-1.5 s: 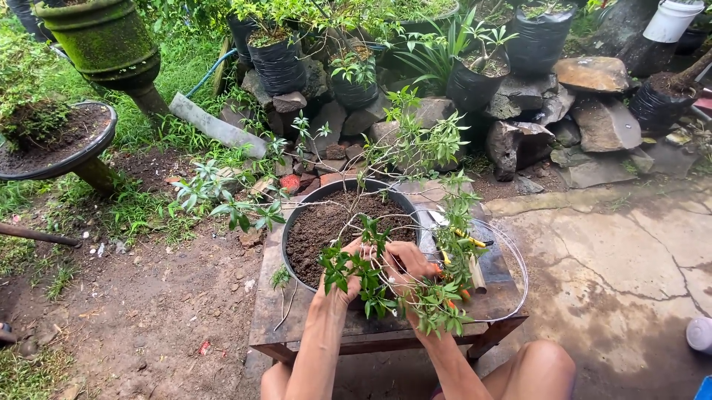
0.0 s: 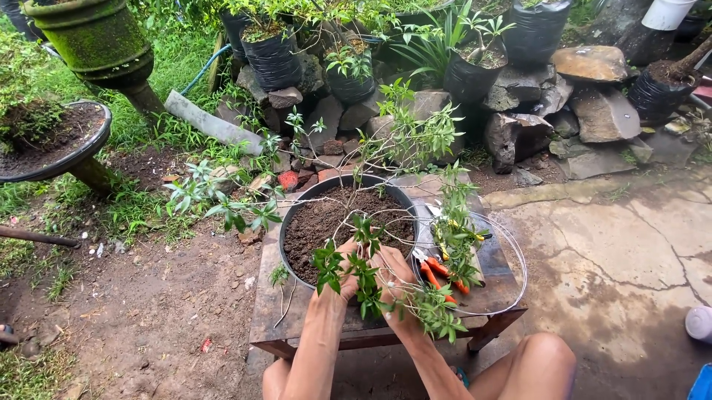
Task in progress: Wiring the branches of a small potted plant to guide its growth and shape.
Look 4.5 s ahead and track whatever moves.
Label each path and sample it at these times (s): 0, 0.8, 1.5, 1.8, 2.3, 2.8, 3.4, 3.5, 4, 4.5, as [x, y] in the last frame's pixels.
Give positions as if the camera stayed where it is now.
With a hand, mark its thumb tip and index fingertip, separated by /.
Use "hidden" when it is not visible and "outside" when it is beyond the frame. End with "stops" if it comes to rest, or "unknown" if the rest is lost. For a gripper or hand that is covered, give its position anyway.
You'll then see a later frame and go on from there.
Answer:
thin silver training wire: [373, 247] [381, 258] [385, 267] [378, 259] [376, 251] [371, 245] [367, 240] [365, 236] [368, 233] [373, 233]
right hand: [381, 285]/[367, 249] [405, 274]/[398, 266] [396, 289]/[388, 279] [388, 310]/[397, 293] [354, 293]/[352, 299] [370, 295]/[360, 277] [368, 286]/[360, 269] [364, 285]/[366, 269] [375, 276]/[376, 266] [398, 283]/[393, 266]

